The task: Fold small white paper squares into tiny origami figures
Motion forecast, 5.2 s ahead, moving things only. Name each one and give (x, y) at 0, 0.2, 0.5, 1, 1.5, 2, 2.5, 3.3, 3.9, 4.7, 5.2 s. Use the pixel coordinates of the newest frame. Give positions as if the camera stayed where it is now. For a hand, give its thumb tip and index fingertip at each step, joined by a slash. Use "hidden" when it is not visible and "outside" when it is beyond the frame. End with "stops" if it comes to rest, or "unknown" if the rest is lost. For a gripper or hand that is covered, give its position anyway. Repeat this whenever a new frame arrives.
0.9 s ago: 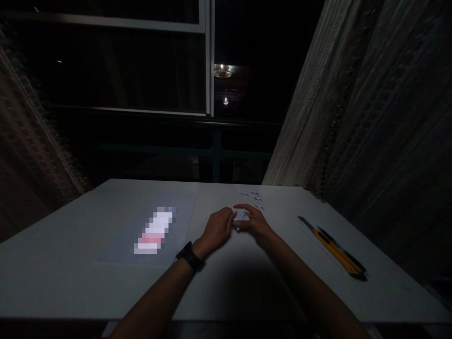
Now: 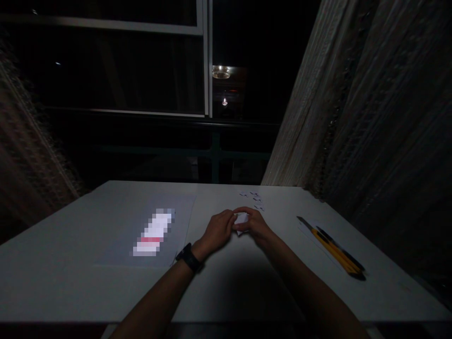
small folded white paper: (241, 220) (241, 220) (241, 221) (241, 222) (241, 222) (232, 215) (234, 214) (229, 214) (222, 219) (228, 220) (235, 219)
left hand: (236, 218)/(236, 224) (237, 218)/(238, 225) (238, 219)/(239, 224) (237, 220)/(239, 225) (236, 219)/(236, 226) (227, 208)/(225, 218) (234, 214)/(233, 209) (230, 211)/(227, 204) (226, 215)/(224, 210) (233, 216)/(230, 213) (236, 216)/(235, 214)
right hand: (235, 227)/(234, 213) (236, 228)/(235, 214) (235, 229)/(234, 214) (234, 229)/(233, 216) (234, 229)/(234, 214) (237, 218)/(235, 209) (237, 217)/(235, 209) (237, 219)/(236, 210) (229, 222)/(228, 219) (233, 218)/(232, 218) (239, 215)/(240, 217)

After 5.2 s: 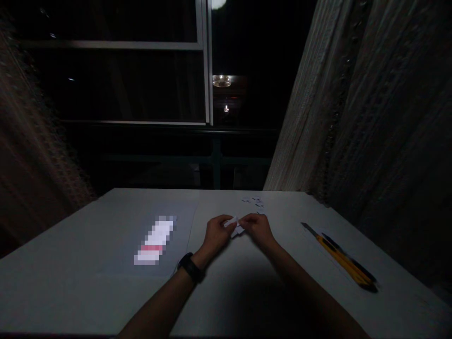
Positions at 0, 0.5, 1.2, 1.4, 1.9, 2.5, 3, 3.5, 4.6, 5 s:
small folded white paper: (235, 226) (233, 223) (234, 225) (235, 225) (232, 227) (234, 225) (234, 224) (234, 224) (225, 222) (224, 223)
left hand: (236, 223)/(236, 221) (242, 229)/(237, 222) (240, 226)/(237, 223) (241, 226)/(238, 224) (239, 228)/(237, 225) (241, 227)/(239, 222) (241, 227)/(238, 218) (242, 225)/(236, 218) (229, 220)/(227, 219) (228, 221)/(225, 215)
right hand: (240, 222)/(240, 224) (241, 223)/(239, 224) (240, 222)/(240, 224) (241, 222)/(241, 225) (239, 224)/(239, 226) (242, 220)/(241, 222) (241, 220)/(241, 222) (242, 216)/(240, 218) (230, 224)/(233, 217) (229, 226)/(234, 217)

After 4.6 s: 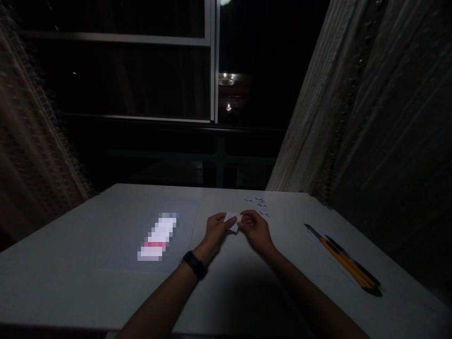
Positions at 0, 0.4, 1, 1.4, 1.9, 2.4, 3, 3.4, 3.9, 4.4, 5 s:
left hand: (238, 219)/(235, 218) (237, 221)/(233, 215) (241, 224)/(236, 215) (239, 225)/(233, 215) (238, 224)/(233, 215) (236, 225)/(234, 215) (236, 220)/(236, 217) (238, 219)/(235, 216) (238, 219)/(234, 217) (234, 216)/(232, 210) (236, 217)/(232, 213)
right hand: (238, 224)/(241, 216) (237, 225)/(242, 217) (243, 219)/(244, 221) (242, 220)/(242, 224) (243, 222)/(240, 223) (245, 224)/(238, 222) (246, 225)/(236, 224) (243, 226)/(236, 225) (245, 227)/(234, 224) (244, 215)/(241, 226) (240, 219)/(239, 229)

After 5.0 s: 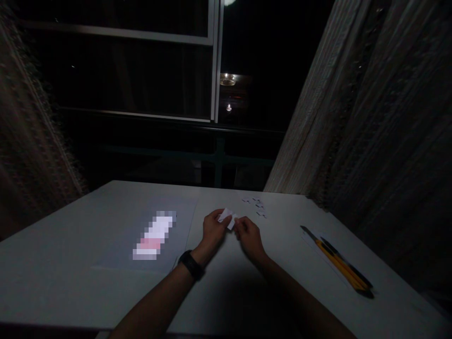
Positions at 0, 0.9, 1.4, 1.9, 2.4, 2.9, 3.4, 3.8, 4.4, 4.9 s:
small folded white paper: (227, 218) (230, 221) (229, 220) (236, 222) (236, 225) (235, 218) (233, 222) (237, 218) (233, 226) (232, 224)
left hand: (233, 217)/(230, 212) (234, 215)/(230, 212) (232, 215)/(229, 212) (233, 214)/(234, 216) (233, 218)/(233, 220) (243, 228)/(236, 215) (239, 232)/(234, 216) (240, 225)/(234, 218) (238, 226)/(236, 226) (236, 223)/(231, 214)
right hand: (237, 219)/(236, 228) (237, 218)/(238, 228) (234, 219)/(234, 231) (235, 221)/(238, 230) (238, 219)/(242, 227) (241, 217)/(243, 224) (238, 219)/(239, 225) (242, 216)/(242, 225) (238, 221)/(237, 214) (237, 222)/(238, 220)

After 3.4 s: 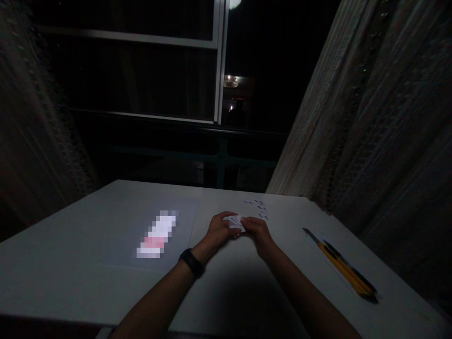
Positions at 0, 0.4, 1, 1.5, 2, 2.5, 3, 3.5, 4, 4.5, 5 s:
left hand: (242, 233)/(237, 217) (244, 226)/(237, 219) (241, 227)/(239, 227) (239, 224)/(234, 215) (242, 226)/(233, 214) (241, 224)/(235, 217) (239, 225)/(233, 217) (236, 225)/(232, 217) (237, 225)/(234, 218) (237, 226)/(236, 218) (237, 218)/(232, 219)
right hand: (241, 220)/(242, 226) (245, 217)/(245, 226) (242, 222)/(240, 216) (241, 223)/(241, 221) (244, 221)/(246, 223) (242, 222)/(244, 223) (242, 222)/(243, 224) (242, 223)/(240, 225) (243, 224)/(238, 221) (250, 228)/(238, 223) (245, 226)/(237, 223)

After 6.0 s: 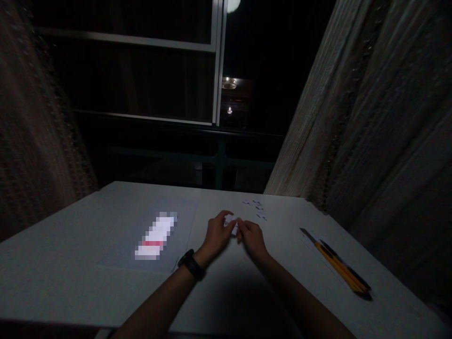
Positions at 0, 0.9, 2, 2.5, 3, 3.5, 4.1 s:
left hand: (236, 221)/(234, 215) (236, 219)/(233, 211) (241, 222)/(234, 212) (238, 223)/(232, 213) (238, 225)/(231, 213) (233, 232)/(231, 218) (236, 217)/(236, 224)
right hand: (240, 219)/(238, 235) (239, 222)/(237, 230) (240, 222)/(241, 228) (240, 227)/(241, 216) (240, 226)/(241, 217) (234, 231)/(232, 228) (239, 221)/(239, 220)

